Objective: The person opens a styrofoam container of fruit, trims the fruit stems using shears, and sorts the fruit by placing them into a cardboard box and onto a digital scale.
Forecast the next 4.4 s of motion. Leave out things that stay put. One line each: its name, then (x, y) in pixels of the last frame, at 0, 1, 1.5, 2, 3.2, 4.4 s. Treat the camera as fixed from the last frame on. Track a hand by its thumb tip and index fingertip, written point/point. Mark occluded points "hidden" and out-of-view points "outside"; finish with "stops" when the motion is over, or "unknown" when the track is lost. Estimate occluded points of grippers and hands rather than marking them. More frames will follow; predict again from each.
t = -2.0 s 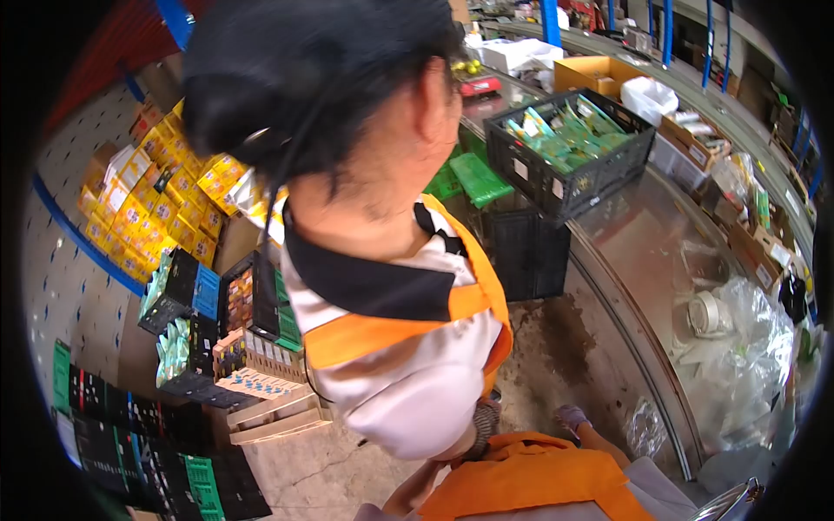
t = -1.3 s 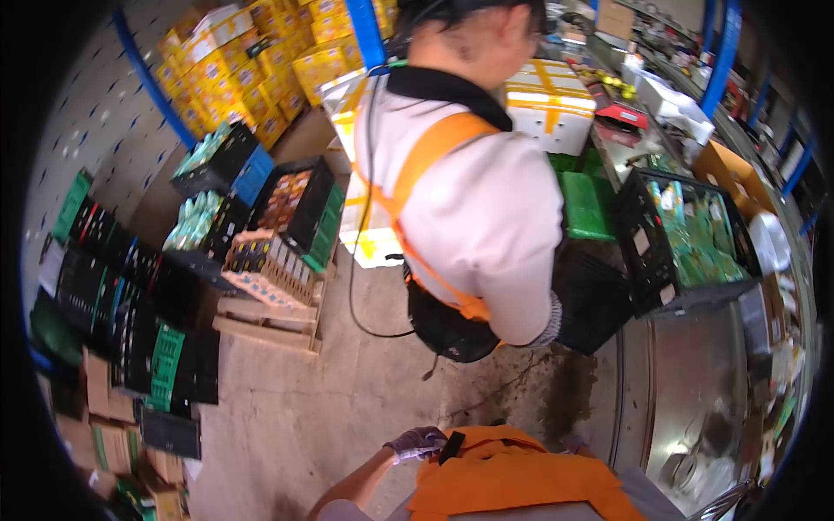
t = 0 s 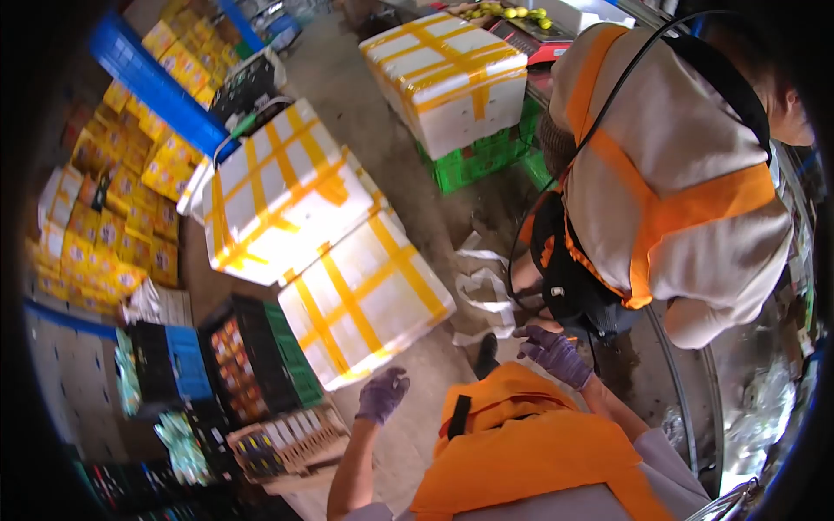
red-handled shears: hidden (437, 6) (437, 6) (437, 6) (437, 6) outside
left hand: (408, 379)/(401, 370) (353, 139)/(353, 141) (355, 145)/(354, 151) (343, 127)/(341, 133) (350, 72)/(351, 75) outside
right hand: (524, 343)/(518, 333) (566, 212)/(554, 203) (565, 313)/(560, 305) (499, 168)/(493, 166) (406, 40)/(408, 45) (370, 21)/(373, 22)

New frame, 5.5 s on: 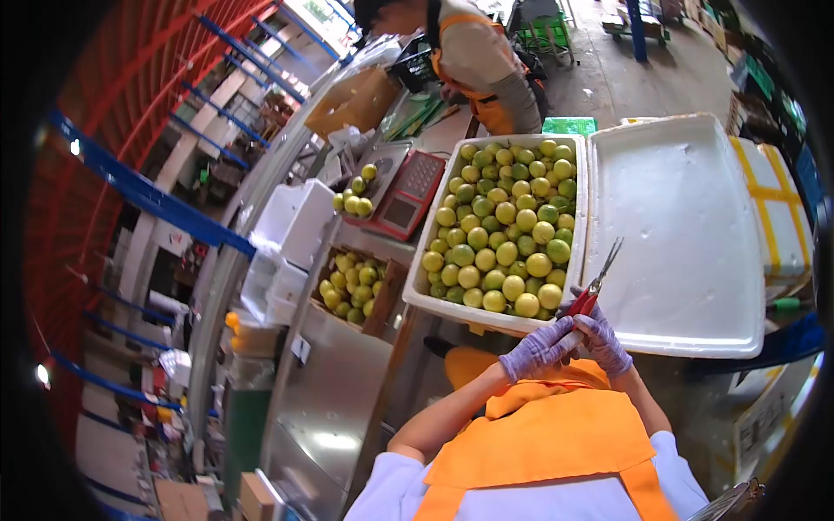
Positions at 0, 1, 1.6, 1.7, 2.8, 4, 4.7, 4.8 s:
red-handled shears: (592, 292) (503, 295) (472, 296) (466, 303) (463, 294) (460, 270) (480, 284) (492, 289)
pale green passion fruit: hidden (456, 243) (446, 259) (448, 260) hidden (473, 283) hidden hidden
large yellow passion fruit: hidden hidden hidden hidden hidden (418, 246) (397, 220) (377, 189)
left hand: (574, 334)/(580, 331) (430, 253)/(438, 243) (403, 254)/(431, 260) (405, 254)/(435, 259) (429, 269)/(431, 249) (427, 254)/(418, 239) (402, 223)/(395, 209) (387, 196)/(372, 180)
right hand: (577, 317)/(571, 290) (497, 305)/(505, 289) (472, 309)/(485, 290) (464, 311)/(478, 293) (463, 309)/(475, 292) (456, 279)/(466, 270) (482, 295)/(495, 265) (494, 299)/(509, 269)

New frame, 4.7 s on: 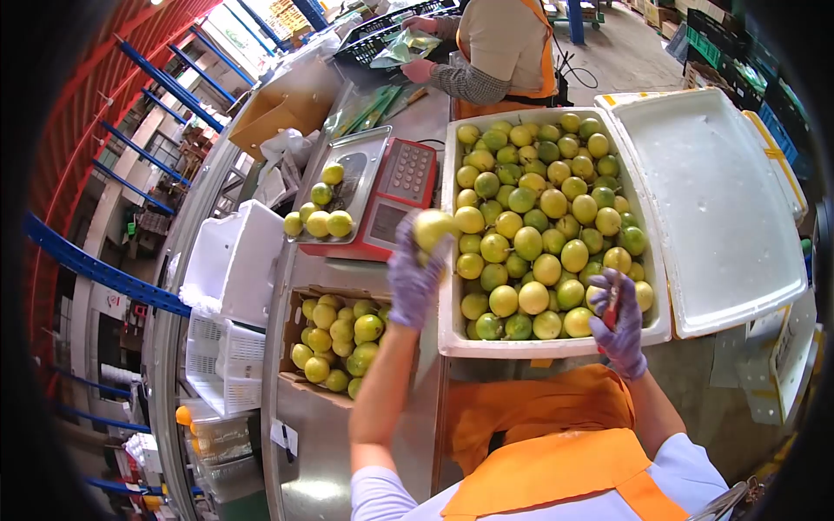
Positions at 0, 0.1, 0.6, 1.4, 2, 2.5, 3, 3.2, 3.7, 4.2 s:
red-handled shears: (611, 307) (621, 310) (625, 309) (590, 326) (588, 336) (591, 338) hidden hidden hidden hidden
large yellow passion fruit: (434, 231) (381, 184) (419, 201) (469, 225) (526, 243) hidden hidden hidden hidden hidden
left hand: (449, 235)/(424, 213) (402, 193)/(370, 170) (381, 187)/(371, 163) (442, 207)/(475, 216) (539, 259)/(528, 222) (502, 245)/(496, 238) (497, 259)/(475, 237) (493, 267)/(474, 248) (497, 276)/(488, 251) (510, 272)/(492, 250)
right hand: (593, 320)/(608, 274) (603, 322)/(621, 276) (606, 324)/(626, 280) (575, 348)/(580, 301) (575, 361)/(579, 314) (583, 355)/(582, 311) (541, 323)/(536, 287) (522, 318)/(517, 284) (507, 304)/(501, 274) (509, 298)/(502, 268)

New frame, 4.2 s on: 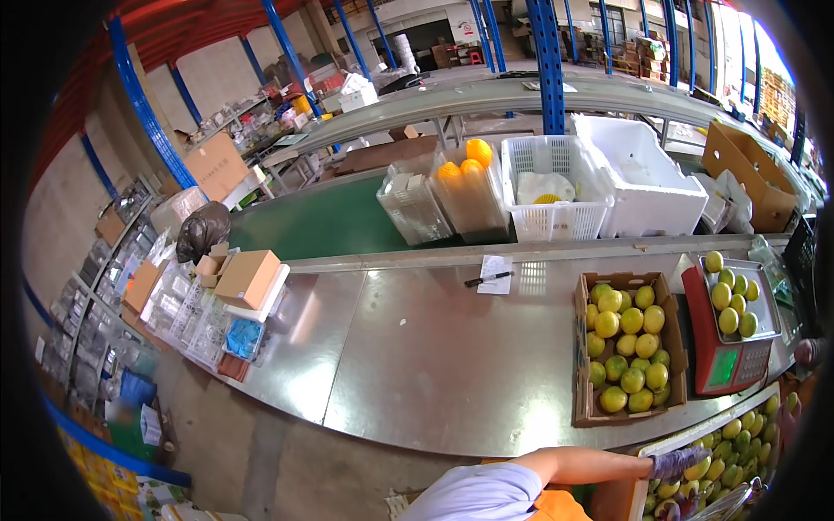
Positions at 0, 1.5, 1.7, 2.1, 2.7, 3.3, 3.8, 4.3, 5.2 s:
yellow-green passion fruit: hidden (700, 445) (703, 459) (698, 476) (690, 500) (688, 514) outside (696, 500) hidden
yellow passion fruit: hidden hidden hidden (711, 454) (714, 491) (714, 492) (700, 494) (680, 497) hidden
left hand: (688, 486)/(703, 466) (714, 440)/(713, 438) (700, 460)/(713, 455) (703, 461)/(722, 445) (710, 495)/(716, 484) (709, 500)/(713, 489) (708, 488)/(714, 482) (688, 509)/(700, 491) (721, 482)/(736, 469)
right hand: (663, 487)/(683, 473) outside outside outside outside outside outside outside outside

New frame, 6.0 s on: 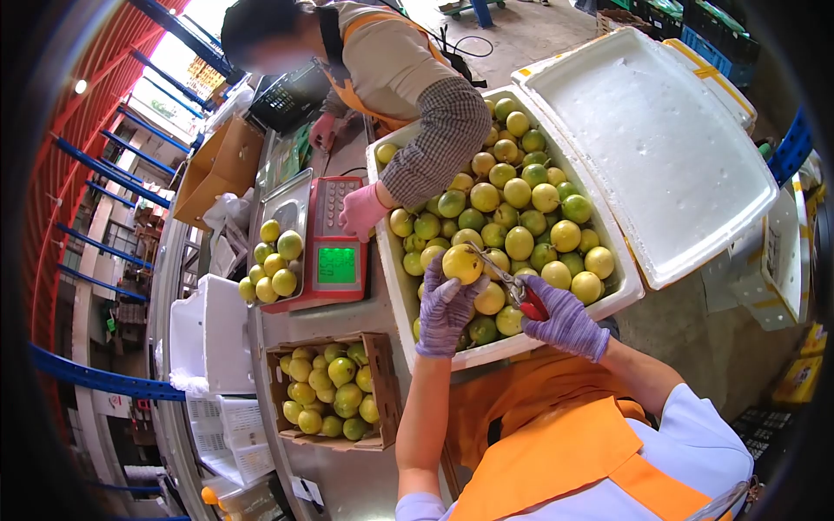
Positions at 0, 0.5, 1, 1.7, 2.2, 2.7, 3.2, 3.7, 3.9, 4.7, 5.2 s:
red-handled shears: (519, 290) (518, 293) (521, 304) (535, 295) (539, 290) (544, 289) (526, 307) (523, 314) (522, 303) stops
golden passion fruit: (461, 263) (455, 263) (456, 273) (379, 331) (332, 422) stops
yellow passion fruit: hidden hidden hidden hidden (424, 328) (463, 279) (430, 275) (459, 285) (470, 281) hidden hidden
yellow-green passion fruit: hidden hidden hidden hidden hidden hidden (466, 274) (484, 289) (476, 287) (445, 276) (470, 291)
left hand: (454, 283)/(449, 251) (445, 277)/(440, 251) (450, 279)/(441, 256) (388, 337)/(360, 323) (443, 324)/(421, 299) (466, 284)/(448, 261) (398, 281)/(445, 258) (433, 285)/(467, 270) (455, 277)/(462, 267) (431, 271)/(438, 259) (456, 285)/(456, 271)
right hand: (521, 322)/(522, 281) (519, 325)/(518, 287) (521, 325)/(510, 304) (533, 312)/(519, 288) (539, 309)/(526, 284) (541, 310)/(528, 282) (525, 335)/(516, 300) (522, 334)/(510, 310) (523, 320)/(510, 301) (523, 331)/(521, 289) (523, 331)/(523, 296)

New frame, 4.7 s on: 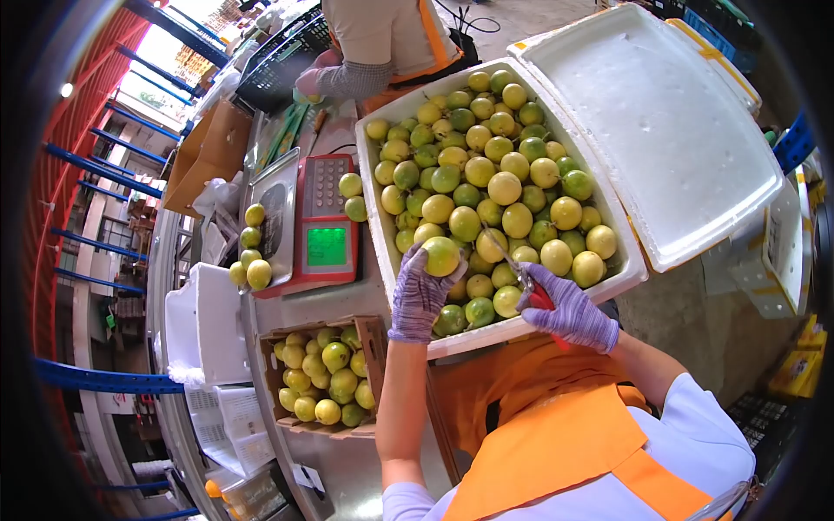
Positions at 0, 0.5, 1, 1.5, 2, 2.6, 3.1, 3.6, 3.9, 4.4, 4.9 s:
red-handled shears: (528, 285) (523, 287) (544, 273) (535, 277) (527, 297) (521, 285) (525, 277) (553, 273) (565, 272) (547, 281) (553, 276)
yellow-green passion fruit: (439, 257) (466, 272) (455, 276) (446, 280) (456, 301) (452, 297) (456, 302) hidden hidden hidden hidden
yellow passion fruit: hidden hidden hidden (422, 236) (433, 256) (426, 259) (431, 257) (412, 200) hidden hidden hidden
green passion fruit: hidden hidden hidden (468, 235) (479, 253) (470, 252) (472, 256) hidden hidden hidden hidden
yellow passion fruit: (504, 189) (504, 189) (504, 189) (504, 189) (504, 189) (504, 189) (504, 189) (504, 189) (507, 187) (485, 203) (462, 233)
left hand: (424, 252)/(431, 238) (451, 266)/(451, 250) (497, 269)/(480, 224) (390, 240)/(445, 227) (397, 261)/(451, 246) (400, 261)/(448, 251) (400, 265)/(453, 250) (419, 205)/(396, 191) (514, 202)/(488, 171) (463, 212)/(482, 200) (473, 236)/(459, 212)
right hand: (522, 316)/(520, 270) (522, 315)/(522, 277) (538, 301)/(537, 265) (530, 308)/(531, 265) (526, 319)/(508, 295) (535, 313)/(529, 264) (533, 307)/(523, 269) (551, 296)/(537, 269) (564, 291)/(549, 262) (545, 302)/(531, 272) (549, 296)/(535, 267)

